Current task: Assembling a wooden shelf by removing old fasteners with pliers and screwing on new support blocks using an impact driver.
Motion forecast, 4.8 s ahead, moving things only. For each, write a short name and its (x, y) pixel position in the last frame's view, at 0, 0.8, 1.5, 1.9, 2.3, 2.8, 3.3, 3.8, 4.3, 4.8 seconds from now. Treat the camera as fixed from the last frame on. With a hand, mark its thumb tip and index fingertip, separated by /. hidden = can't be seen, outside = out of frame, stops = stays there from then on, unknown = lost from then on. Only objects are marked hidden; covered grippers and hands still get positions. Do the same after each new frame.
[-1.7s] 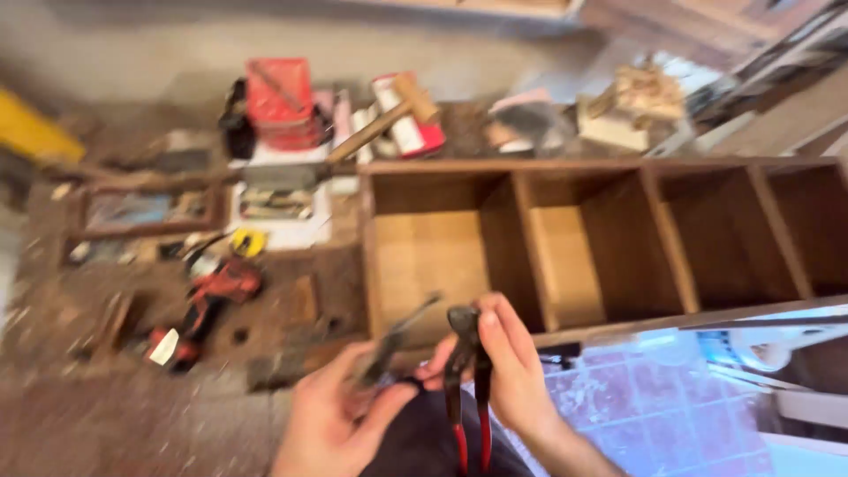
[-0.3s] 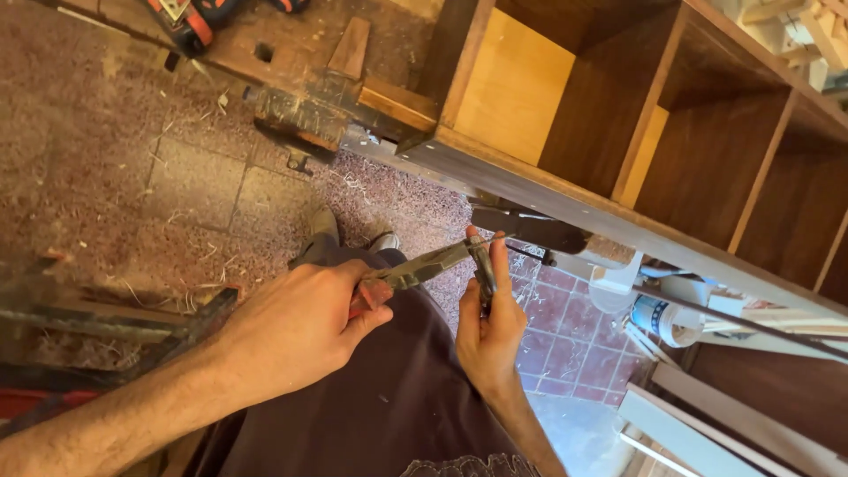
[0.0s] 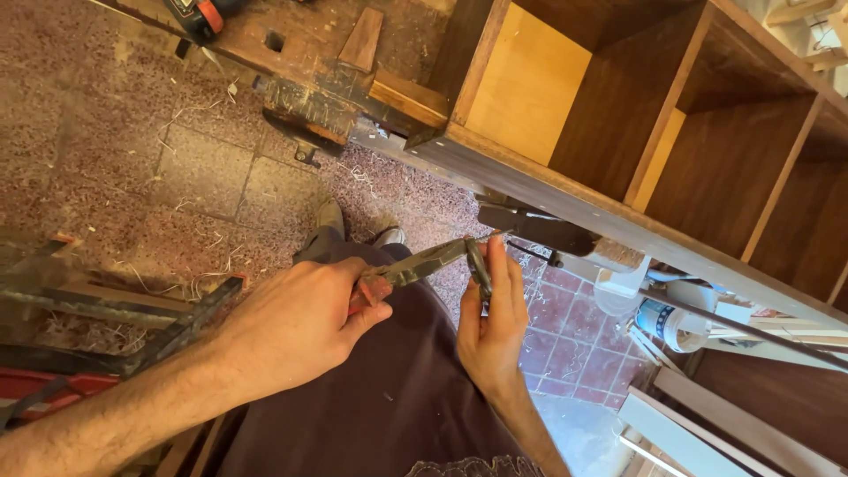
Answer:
red-handled combination pliers: (401, 273) (392, 291) (379, 297) (353, 271) (366, 277) (340, 266) (346, 273) (354, 278) (353, 285) (347, 293)
red-handled end-cutting nippers: (478, 272) (465, 298) (451, 301) (420, 271) (437, 279) (409, 254) (454, 267) (438, 279) (436, 283) (433, 284)
thin dark screw: (493, 236) (480, 260) (460, 265) (421, 240) (435, 243) (394, 229) (416, 234) (448, 241) (447, 244) (438, 253)
left hand: (385, 311)/(372, 301) (382, 328)/(356, 323) (356, 331)/(342, 331) (327, 308)/(321, 308) (344, 299)/(333, 299) (323, 292)/(319, 297) (337, 302)/(330, 281) (343, 312)/(325, 303) (338, 313)/(314, 307) (329, 321)/(308, 313)
right hand: (479, 283)/(498, 243) (443, 289)/(455, 304) (430, 292)/(434, 314) (414, 273)/(425, 279) (404, 288)/(410, 288) (423, 256)/(430, 251) (421, 261)/(430, 281) (411, 272)/(426, 289) (408, 277)/(424, 297) (405, 277)/(402, 277)

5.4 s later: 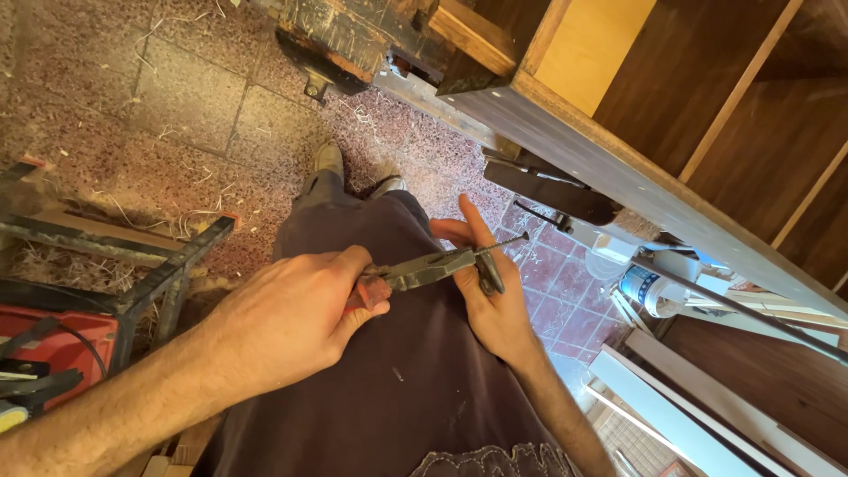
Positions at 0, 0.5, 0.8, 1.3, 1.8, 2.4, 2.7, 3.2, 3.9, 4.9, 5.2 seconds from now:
red-handled combination pliers: (401, 276) (399, 267) (398, 265) (399, 260) (399, 258) (403, 255) (399, 250) (397, 253) (391, 247) (311, 221) (199, 234)
red-handled end-cutting nippers: (489, 270) (480, 264) (474, 260) (478, 257) (479, 256) (482, 253) (478, 249) (472, 252) (460, 251) (483, 227) (470, 221)
thin dark screw: (505, 242) (494, 231) (491, 228) (490, 225) (493, 223) (495, 223) (492, 216) (484, 216) hidden (491, 175) (473, 162)
left hand: (379, 306)/(359, 296) (379, 301)/(356, 289) (379, 301)/(352, 290) (379, 299)/(356, 289) (381, 298)/(358, 288) (382, 295)/(360, 287) (381, 293)/(361, 284) (380, 295)/(365, 284) (378, 284)/(355, 277) (350, 264)/(334, 289) (305, 257)/(306, 284)
right hand: (459, 261)/(466, 198) (451, 254)/(480, 190) (449, 250)/(442, 218) (453, 245)/(443, 236) (453, 244)/(445, 241) (454, 241)/(447, 241) (451, 237)/(443, 245) (446, 236)/(458, 265) (437, 239)/(440, 258) (428, 223)/(440, 254) (407, 232)/(424, 259)

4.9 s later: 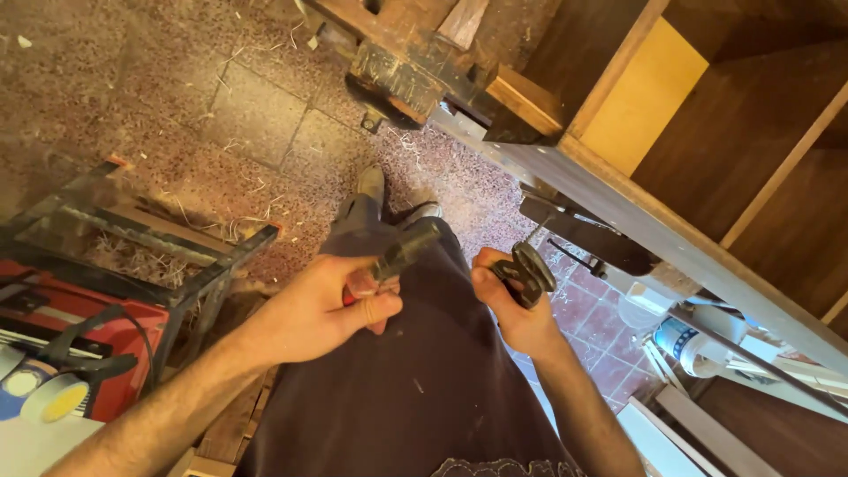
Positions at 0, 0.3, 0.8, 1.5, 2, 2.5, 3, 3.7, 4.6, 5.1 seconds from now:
red-handled combination pliers: (387, 265) (329, 259) (304, 287) (224, 268) (246, 222) outside outside stops
red-handled end-cutting nippers: (525, 274) (525, 266) (480, 239) (437, 216) (412, 234) (564, 284) (506, 196) (381, 21) outside outside
thin dark screw: (537, 228) (527, 215) hidden hidden hidden hidden hidden outside outside outside
left hand: (402, 296)/(386, 317) (365, 286)/(361, 309) (298, 284)/(305, 301) (197, 261)/(202, 262) (221, 231)/(241, 243) outside outside outside outside outside
right hand: (474, 265)/(481, 294) (455, 273)/(468, 298) (415, 284)/(425, 292) (368, 251)/(384, 241) (321, 248)/(338, 257) (511, 278)/(526, 303) (476, 139)/(477, 162) outside outside outside

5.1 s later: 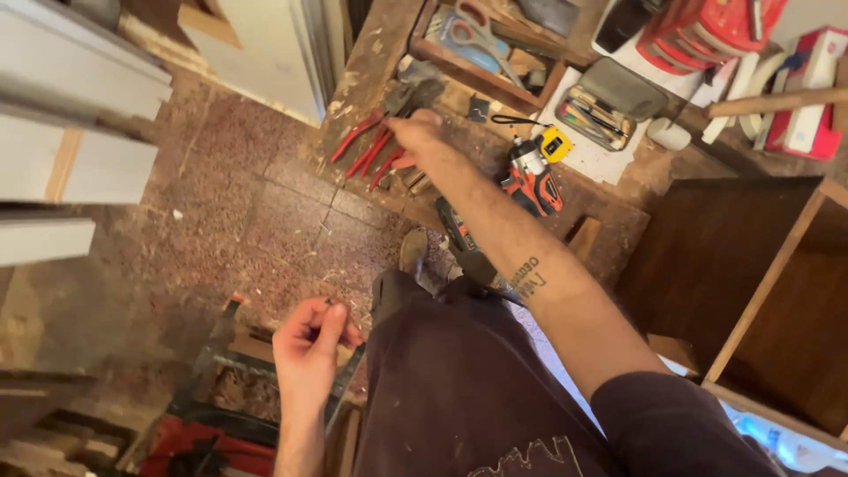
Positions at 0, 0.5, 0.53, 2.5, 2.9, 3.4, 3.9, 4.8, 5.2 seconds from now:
thin dark screw: (329, 302) (483, 264) (495, 267) (572, 222) (572, 222) hidden hidden hidden hidden
small tapered wooden block: (584, 238) (584, 238) (584, 238) (560, 293) (563, 337) (541, 386) (532, 395) (552, 372) (567, 382)
yellow glue bottle: hidden hidden hidden hidden (526, 264) (519, 376) (563, 409) (560, 441) (508, 355)
left hand: (342, 305)/(345, 323) (507, 276)/(498, 273) (523, 284)/(512, 280) outside (505, 299)/(531, 233) (506, 413)/(518, 353) (542, 451)/(567, 387) (514, 441)/(580, 401) (504, 393)/(508, 343)
right hand: (387, 120)/(402, 127) (512, 268)/(508, 260) (522, 273)/(520, 267) (602, 290)/(583, 287) (614, 348)/(587, 326) (594, 403)/(578, 389) (590, 417)/(559, 401) (603, 388)/(579, 384) (619, 396)/(591, 383)

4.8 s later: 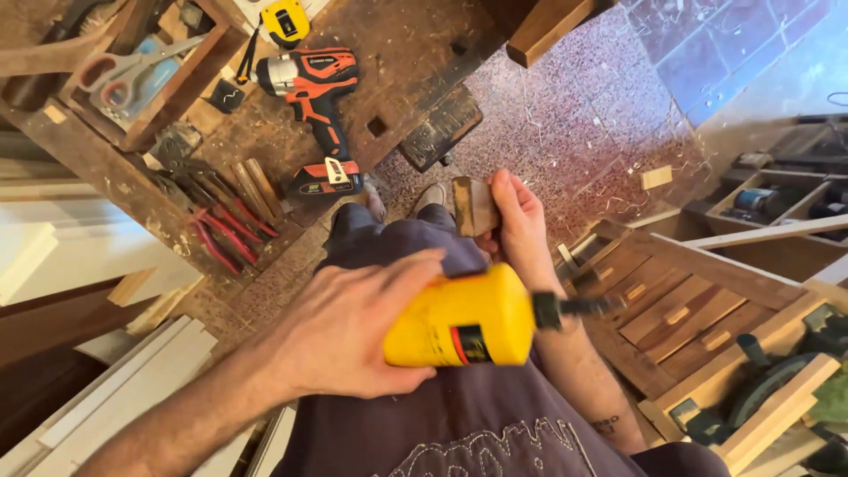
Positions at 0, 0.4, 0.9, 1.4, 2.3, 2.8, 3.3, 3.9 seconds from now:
small tapered wooden block: (474, 207) (487, 200) (479, 217) (484, 231) (479, 221) (467, 211) (454, 191) (417, 117)
yellow glue bottle: (457, 321) (349, 323) (344, 339) (403, 328) (392, 340) (371, 329) (347, 331) (161, 225)
left hand: (421, 374)/(434, 271) (372, 357)/(348, 306) (374, 348)/(372, 313) (438, 333)/(423, 318) (428, 341)/(412, 320) (407, 331)/(393, 311) (374, 336)/(362, 316) (167, 281)/(68, 201)
right hand: (500, 177)/(488, 198) (511, 170)/(489, 187) (503, 186)/(491, 201) (503, 207)/(482, 218) (502, 200)/(478, 202) (489, 188)/(468, 193) (476, 168)/(454, 173) (436, 124)/(402, 117)

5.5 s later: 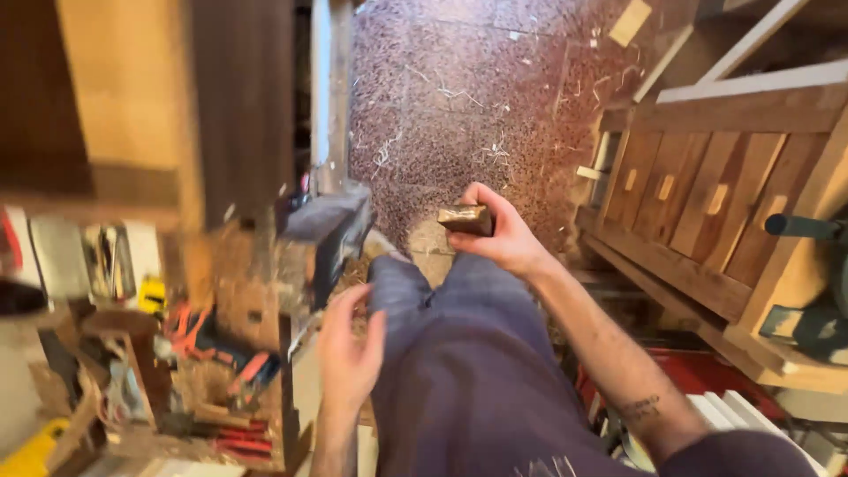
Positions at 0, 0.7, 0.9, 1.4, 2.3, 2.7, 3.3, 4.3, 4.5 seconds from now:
small tapered wooden block: (465, 220) (553, 167) (534, 159) (609, 91) outside outside outside outside outside
crumpled piece of sandpaper: hidden hidden hidden (495, 100) outside outside outside outside outside
left hand: (376, 311)/(362, 288) (235, 6)/(230, 5) outside (473, 91)/(477, 94) outside outside outside outside outside
right hand: (446, 243)/(468, 218) (533, 176)/(548, 164) (513, 166)/(528, 160) (564, 118)/(574, 102) outside outside outside outside outside

